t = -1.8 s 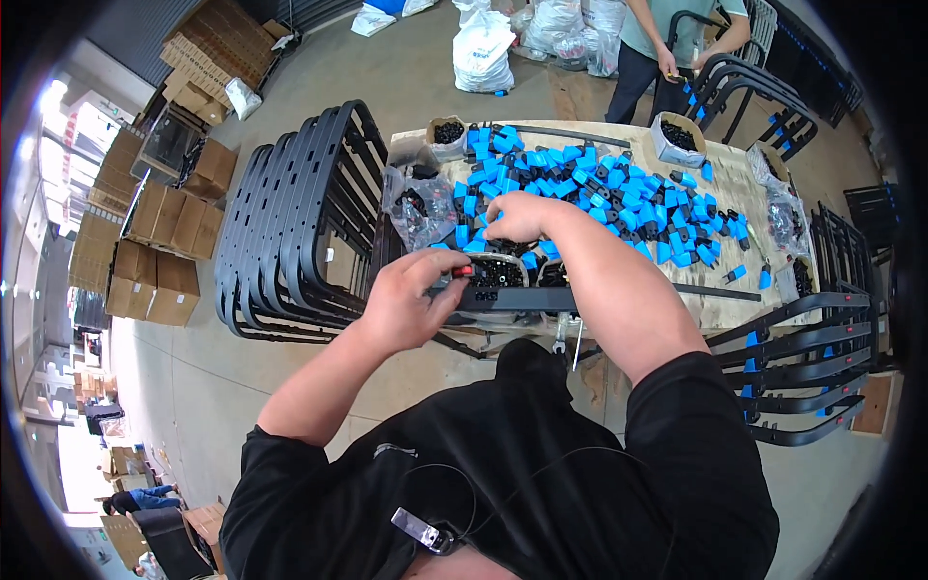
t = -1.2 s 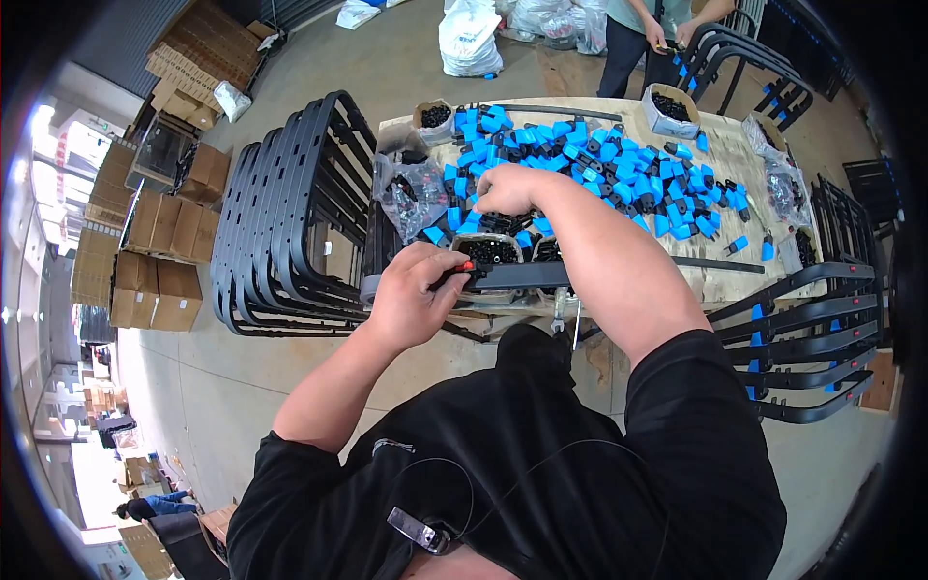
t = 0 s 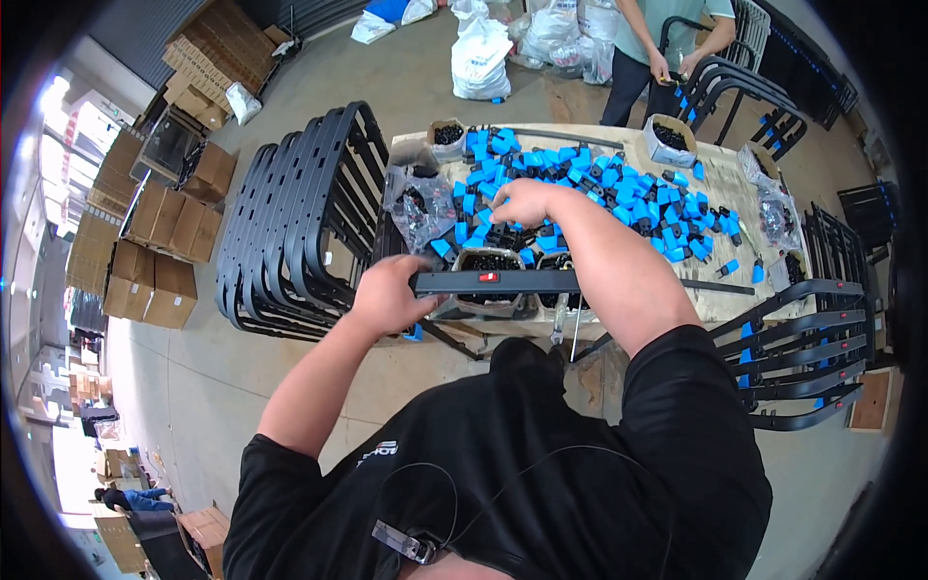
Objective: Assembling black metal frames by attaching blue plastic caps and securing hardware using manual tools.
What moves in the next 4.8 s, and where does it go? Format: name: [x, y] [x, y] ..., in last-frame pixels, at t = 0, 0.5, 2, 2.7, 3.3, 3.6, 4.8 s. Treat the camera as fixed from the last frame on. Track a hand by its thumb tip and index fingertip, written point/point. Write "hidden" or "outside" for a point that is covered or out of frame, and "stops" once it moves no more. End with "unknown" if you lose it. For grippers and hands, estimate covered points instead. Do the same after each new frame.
black U-shaped metal frame: [496, 281] [486, 315] [827, 439] [831, 419] [809, 434] stops
small red plastic insert: [489, 277] [473, 319] [834, 461] [834, 440] stops
left hand: [439, 298]/[426, 262] [413, 309]/[404, 298] [793, 466]/[785, 460] [798, 443]/[789, 436] [718, 439]/[713, 421] [506, 470]/[496, 469] [329, 375]/[331, 377]
right hand: [491, 224]/[498, 217] [468, 250]/[479, 250] [734, 541]/[726, 540] [671, 554]/[666, 555] [667, 539]/[661, 544] [670, 513]/[669, 516] [419, 351]/[426, 351]

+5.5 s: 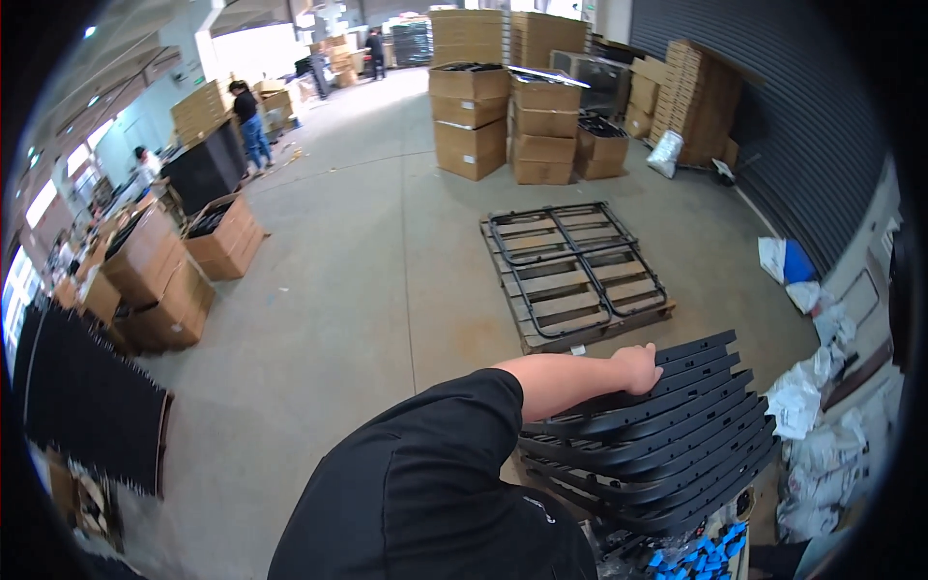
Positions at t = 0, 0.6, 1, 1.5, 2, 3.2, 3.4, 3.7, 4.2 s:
black U-shaped metal frame: [674, 352] [618, 272] [488, 351] [469, 477] [390, 551] outside outside outside outside
left hand: [660, 370]/[645, 354] [593, 283]/[574, 290] [435, 418]/[428, 407] [455, 567]/[450, 539] [316, 480]/[314, 481] outside outside outside outside
right hand: [559, 516]/[559, 518] [535, 494]/[540, 497] [536, 533]/[543, 532] [469, 565]/[486, 554] outside unknown

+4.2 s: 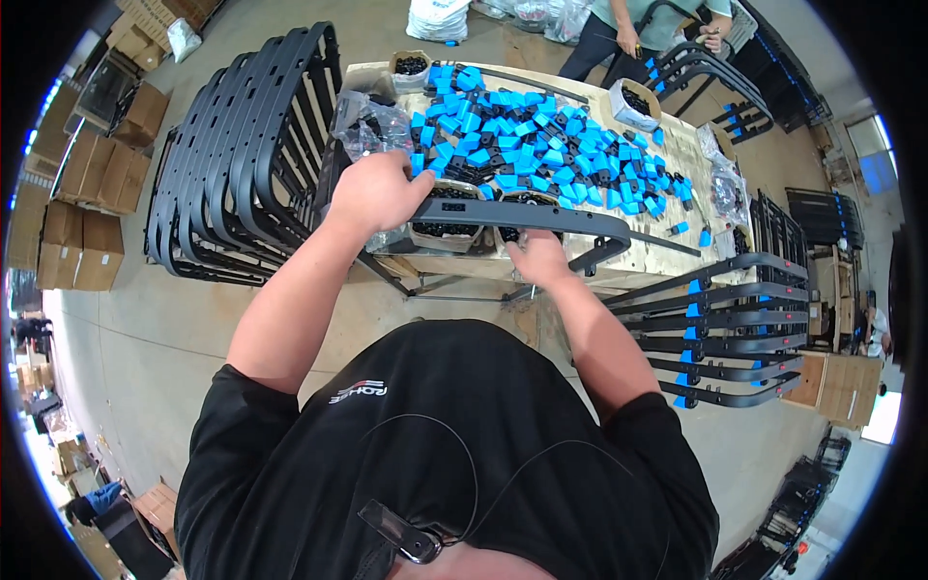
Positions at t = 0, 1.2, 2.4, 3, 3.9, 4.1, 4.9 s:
black U-shaped metal frame: [478, 212] [472, 210] [477, 211] [464, 215] [459, 217] [458, 215] [462, 227]
handful of black bolts and nuts: hidden hidden [508, 264] [509, 113] [506, 123] [505, 117] [507, 125]
left hand: [428, 177]/[401, 180] [426, 173]/[407, 175] [426, 175]/[406, 177] [426, 175]/[408, 178] [425, 177]/[407, 182] [425, 176]/[406, 182] [445, 277]/[447, 268]
right hand: [514, 246]/[521, 228] [501, 217]/[503, 214] [517, 246]/[497, 249] [506, 92]/[498, 97] [488, 103]/[497, 109] [490, 98]/[487, 96] [496, 112]/[498, 114]

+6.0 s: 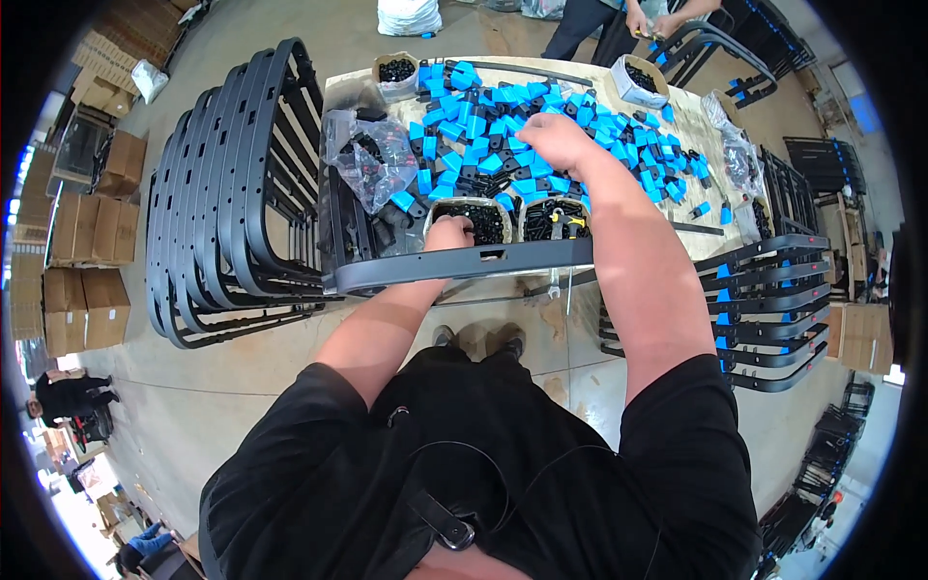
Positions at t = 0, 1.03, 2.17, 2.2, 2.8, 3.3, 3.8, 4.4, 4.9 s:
left hand: [468, 234]/[467, 225] [461, 245]/[453, 240] [501, 176]/[494, 147] [500, 176]/[490, 147] [467, 324]/[467, 316] [472, 240]/[466, 221] [466, 230]/[467, 228] [474, 297]/[480, 294] [476, 119]/[503, 137]
right hand: [518, 137]/[519, 136] [441, 161]/[442, 161] [467, 130]/[470, 164] [469, 131]/[472, 161] [511, 96]/[506, 116] [498, 113]/[506, 137] [492, 120]/[503, 138] [480, 123]/[490, 140] [474, 115]/[472, 154]

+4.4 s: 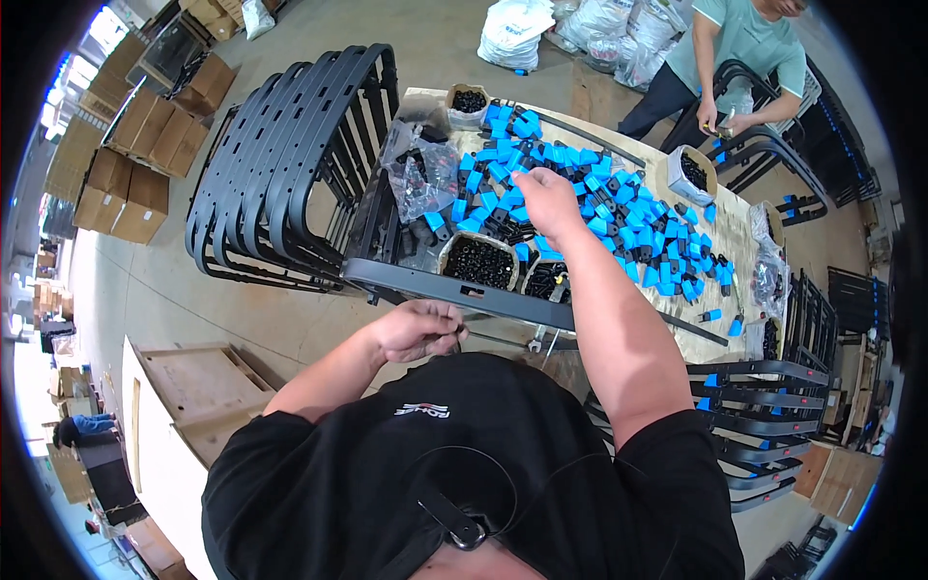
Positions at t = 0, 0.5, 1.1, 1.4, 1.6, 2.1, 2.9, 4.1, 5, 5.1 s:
black U-shaped metal frame: [471, 294] [471, 294] [495, 295] [532, 294] stops
handful of black bolts and nuts: hidden [506, 218] [640, 257] [701, 280] [655, 395] [632, 440] [617, 411] [528, 441] [618, 409] [619, 401]
blue and black plastic cap: hidden hidden hidden hidden hidden [570, 221] [562, 350] [517, 421] [582, 373] [582, 372]
left hand: [456, 321]/[463, 321] [498, 172]/[517, 195] [506, 236]/[487, 235] [473, 275]/[473, 275] [474, 345]/[473, 343] [574, 231]/[567, 209] [574, 370]/[565, 361] [529, 441]/[523, 429] [589, 368]/[593, 364] [588, 367]/[593, 361]
right hand: [515, 175]/[521, 192] [508, 167]/[495, 200] [565, 133]/[568, 174] [723, 245]/[711, 275] [668, 370]/[663, 380] [644, 422]/[635, 430] [636, 395]/[619, 398] [545, 422]/[528, 425] [623, 390]/[614, 397] [623, 383]/[615, 390]

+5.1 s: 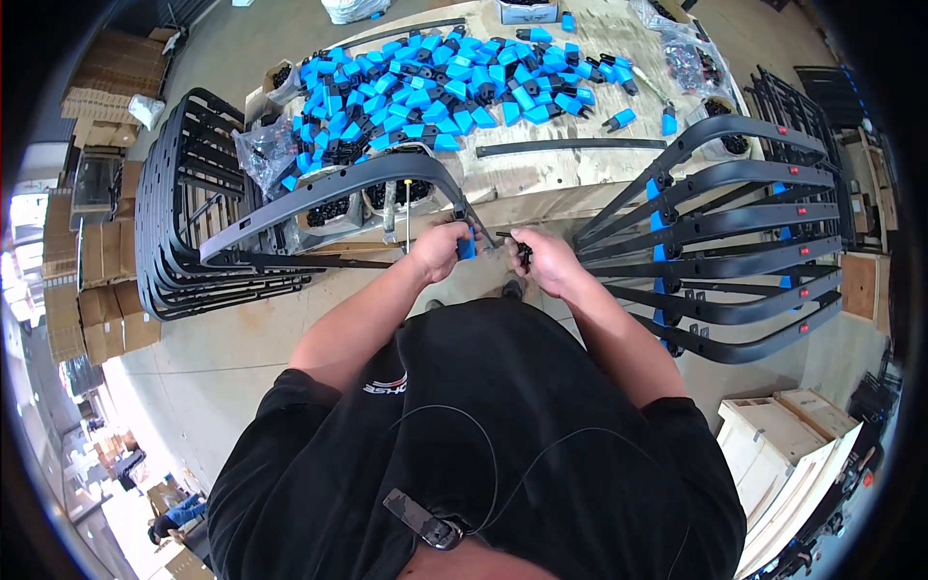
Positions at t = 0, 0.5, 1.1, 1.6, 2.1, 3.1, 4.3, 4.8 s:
handful of black bolts and nuts: [523, 255] [486, 226] [488, 225] [483, 232] [478, 239] [489, 217] hidden hidden
blue and black plastic cap: [465, 242] [466, 234] [466, 236] [465, 238] [459, 212] stops
left hand: [469, 234]/[476, 226] [466, 235]/[475, 217] [463, 239]/[470, 226] [457, 234]/[466, 226] [465, 247]/[462, 222] [444, 220]/[449, 226] [451, 215]/[451, 217] [450, 213]/[458, 221]
right hand: [516, 232]/[510, 244] [478, 207]/[476, 220] [475, 203]/[480, 220] [470, 205]/[476, 221] [489, 190]/[460, 224] [467, 219]/[479, 222] [467, 217]/[476, 213] [466, 217]/[477, 213]

